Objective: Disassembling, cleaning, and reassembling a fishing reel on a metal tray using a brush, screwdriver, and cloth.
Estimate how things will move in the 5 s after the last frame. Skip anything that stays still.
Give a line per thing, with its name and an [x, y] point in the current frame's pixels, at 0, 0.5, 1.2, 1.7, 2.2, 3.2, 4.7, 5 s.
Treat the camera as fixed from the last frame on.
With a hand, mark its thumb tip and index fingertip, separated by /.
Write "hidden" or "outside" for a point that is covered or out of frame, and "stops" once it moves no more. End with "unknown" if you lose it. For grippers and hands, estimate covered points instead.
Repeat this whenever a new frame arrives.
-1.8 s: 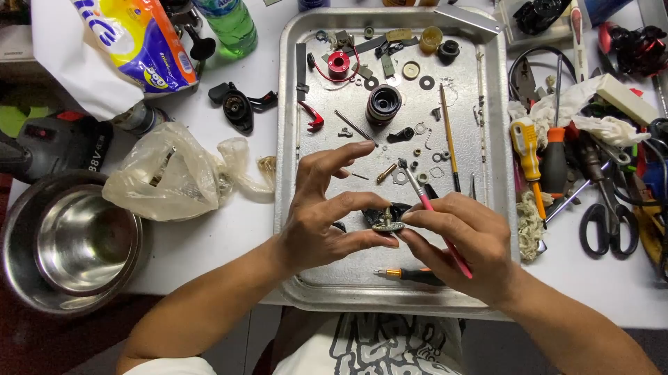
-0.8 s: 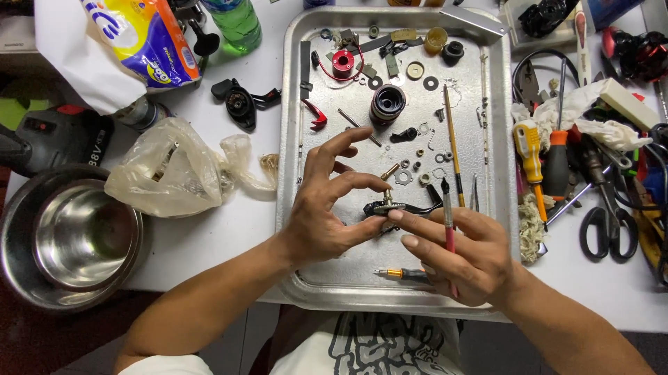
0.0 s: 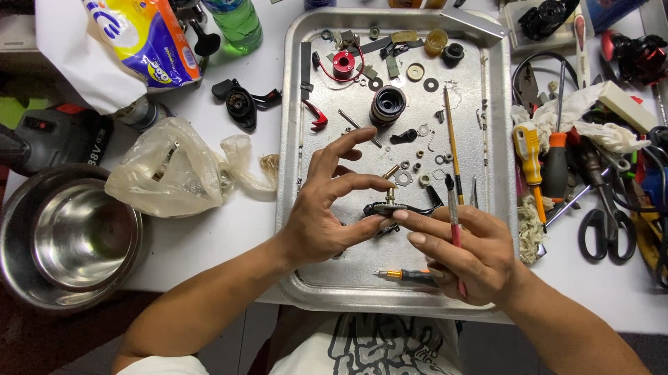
pink-handled brush: [455, 231] [450, 231] [454, 236] [441, 238] [459, 229] [506, 175] [534, 124] [526, 128]
metal drive gear with shaft: [389, 206] [387, 204] [386, 204] [388, 206] [375, 194] [351, 165] stops
left hand: [384, 218]/[390, 184] [380, 216]/[388, 186] [381, 218]/[385, 187] [378, 223]/[388, 189] [371, 207]/[373, 175] [352, 174]/[339, 154] [368, 180]/[363, 145] [371, 179]/[367, 148]
right hand: [430, 261]/[414, 235] [427, 265]/[410, 236] [427, 274]/[411, 239] [424, 282]/[401, 241] [432, 270]/[417, 230] [463, 205]/[464, 171] [474, 172]/[499, 111] [468, 178]/[491, 115]

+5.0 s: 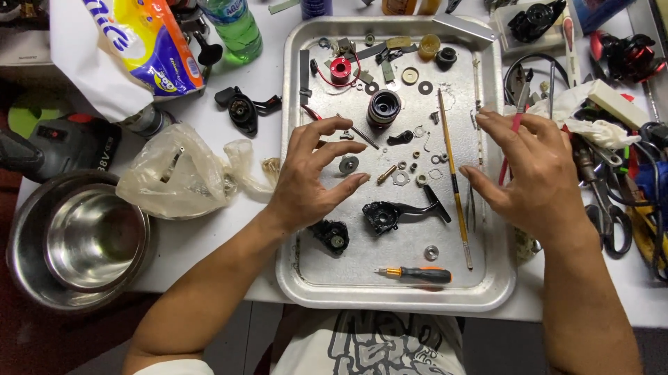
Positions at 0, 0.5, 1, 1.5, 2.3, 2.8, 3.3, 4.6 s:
pink-handled brush: [516, 125] [494, 133] [488, 136] [571, 114] [560, 231] [559, 220] outside [604, 112]
dirty frayed rag wad: [525, 245] [525, 245] [525, 245] [525, 245] [525, 224] [522, 227] [605, 232] [289, 138]
left hand: [368, 178]/[363, 147] [367, 176]/[364, 151] [367, 176]/[364, 154] [360, 164]/[359, 144] [359, 179]/[360, 153] [370, 184]/[371, 160] [449, 236]/[453, 173] [304, 124]/[293, 104]
right hand: [462, 175]/[482, 113] [453, 178]/[461, 126] [450, 177]/[455, 133] [492, 170]/[535, 95] [530, 257]/[534, 245] [527, 243]/[530, 233] [618, 210]/outside [536, 130]/[555, 121]

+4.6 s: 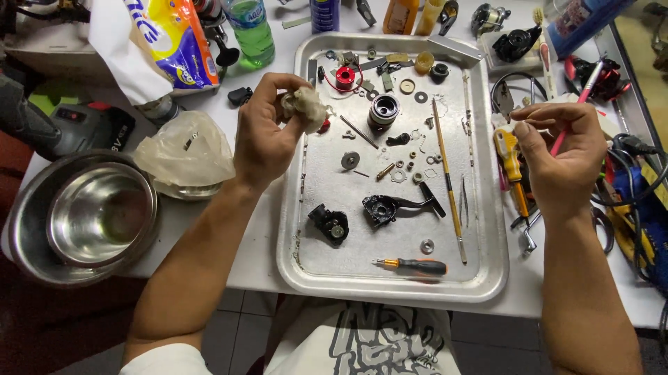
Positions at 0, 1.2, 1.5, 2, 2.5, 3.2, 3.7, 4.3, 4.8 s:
pink-handled brush: [577, 106] [581, 110] [584, 111] [587, 108] [582, 110] [589, 108] [601, 101] [572, 84] outside
dirty frayed rag wad: [305, 107] [264, 63] [239, 50] [243, 67] [290, 88] [286, 73] stops
crumpled white tissue: [530, 117] [530, 117] [530, 117] [530, 117] [530, 117] [530, 117] [530, 117] [533, 124] [609, 94]
left hand: [314, 109]/[306, 90] [264, 75]/[273, 87] [233, 70]/[244, 86] [228, 74]/[246, 97] [277, 104]/[283, 76] [291, 80]/[279, 76] [286, 81]/[284, 80] [303, 96]/[297, 91] [311, 101]/[306, 100]
right hand: [520, 125]/[537, 116] [530, 122]/[540, 115] [535, 121]/[541, 115] [535, 123]/[541, 114] [533, 122]/[538, 116] [537, 123]/[543, 115] [545, 122]/[557, 107] [543, 127]/[540, 108] [640, 97]/[647, 81]

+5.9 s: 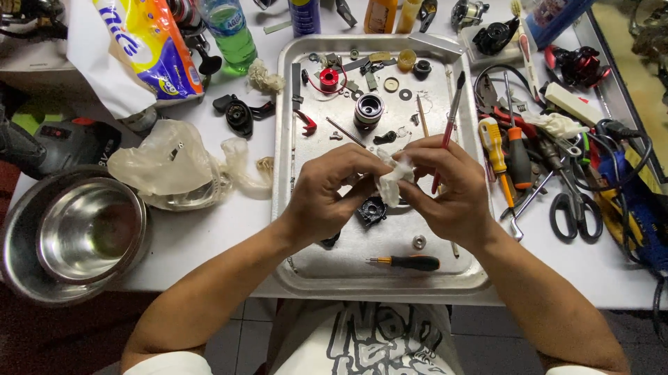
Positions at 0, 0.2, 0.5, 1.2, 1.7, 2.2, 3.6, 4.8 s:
pink-handled brush: [448, 132] [450, 133] [437, 136] [432, 134] [428, 138] [428, 142] [462, 133] [465, 48]
crumpled white tissue: [394, 180] [397, 182] [390, 185] [390, 183] [392, 181] [406, 183] [398, 181] [440, 81]
left hand: [380, 178]/[391, 168] [386, 193]/[385, 143] [380, 184]/[387, 176] [378, 180]/[377, 161] [385, 189]/[383, 177] [378, 180]/[382, 172] [375, 179]/[377, 146] [328, 139]/[326, 121]
right hand: [394, 180]/[400, 156] [401, 168]/[403, 163] [398, 174]/[392, 159] [388, 184]/[396, 174] [388, 187]/[387, 174] [391, 178]/[391, 176] [408, 169]/[415, 159] [451, 77]/[465, 68]

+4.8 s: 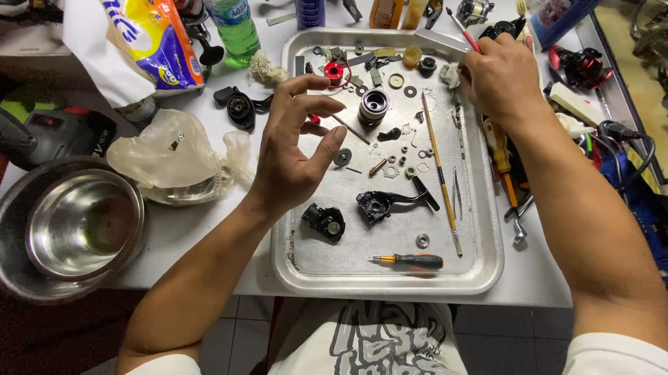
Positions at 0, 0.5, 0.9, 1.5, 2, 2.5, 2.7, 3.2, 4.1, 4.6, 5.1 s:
pink-handled brush: [473, 44] [536, 33] [509, 98] [445, 136] [409, 164] [438, 168] [448, 169] [513, 144] [471, 206] [466, 200] [472, 214]
black reel body with foot: [389, 202] [389, 202] [389, 202] [389, 202] [391, 204] [392, 223] [398, 223] [405, 203] [402, 188] [407, 193] [407, 192]
crumpled white tissue: [452, 75] [458, 89] stops
left hand: [341, 130]/[339, 111] [341, 127]/[336, 106] [349, 132]/[338, 142] [345, 134]/[346, 133] [349, 135]/[354, 133] [389, 204]/[400, 185] [391, 207]/[400, 191] [393, 195]/[409, 165] [395, 180]/[387, 153] [402, 194]/[394, 160] [394, 183]/[400, 154]
right hand: [458, 73]/[473, 64] [484, 72]/[494, 50] [461, 131]/[463, 106] [411, 189]/[411, 155] [405, 199]/[394, 188] [400, 208]/[402, 205] [405, 204]/[407, 203] [464, 175]/[471, 148] [444, 213]/[428, 198] [446, 205]/[432, 198] [462, 221]/[436, 210]

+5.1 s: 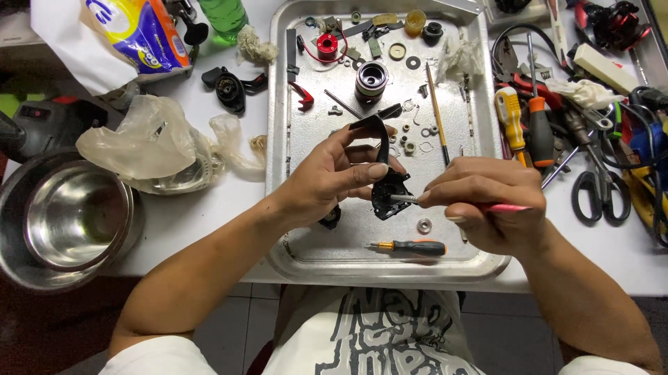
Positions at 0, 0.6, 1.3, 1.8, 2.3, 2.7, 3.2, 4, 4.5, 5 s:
pink-handled brush: [464, 204] [467, 200] [475, 190] [471, 188] [484, 181] [484, 127] [425, 146] [432, 134] [431, 128] [430, 129]
black reel body with foot: [387, 182] [388, 189] [389, 191] [387, 189] [387, 188] [386, 189] [391, 206] [393, 201] [393, 198] [398, 198]
left hand: [382, 170]/[392, 136] [386, 179]/[391, 147] [386, 180]/[393, 145] [383, 173]/[393, 137] [384, 176]/[391, 142] [390, 197]/[392, 141] [395, 211]/[405, 176] [372, 167]/[369, 170] unknown
right hand: [451, 212]/[426, 199] [452, 205]/[426, 203] [471, 193]/[441, 191] [462, 191]/[434, 185] [490, 177]/[449, 184] [485, 146]/[461, 119] [415, 172]/[401, 150] [419, 159]/[403, 133] [420, 155]/[406, 127] [420, 155]/[407, 127]

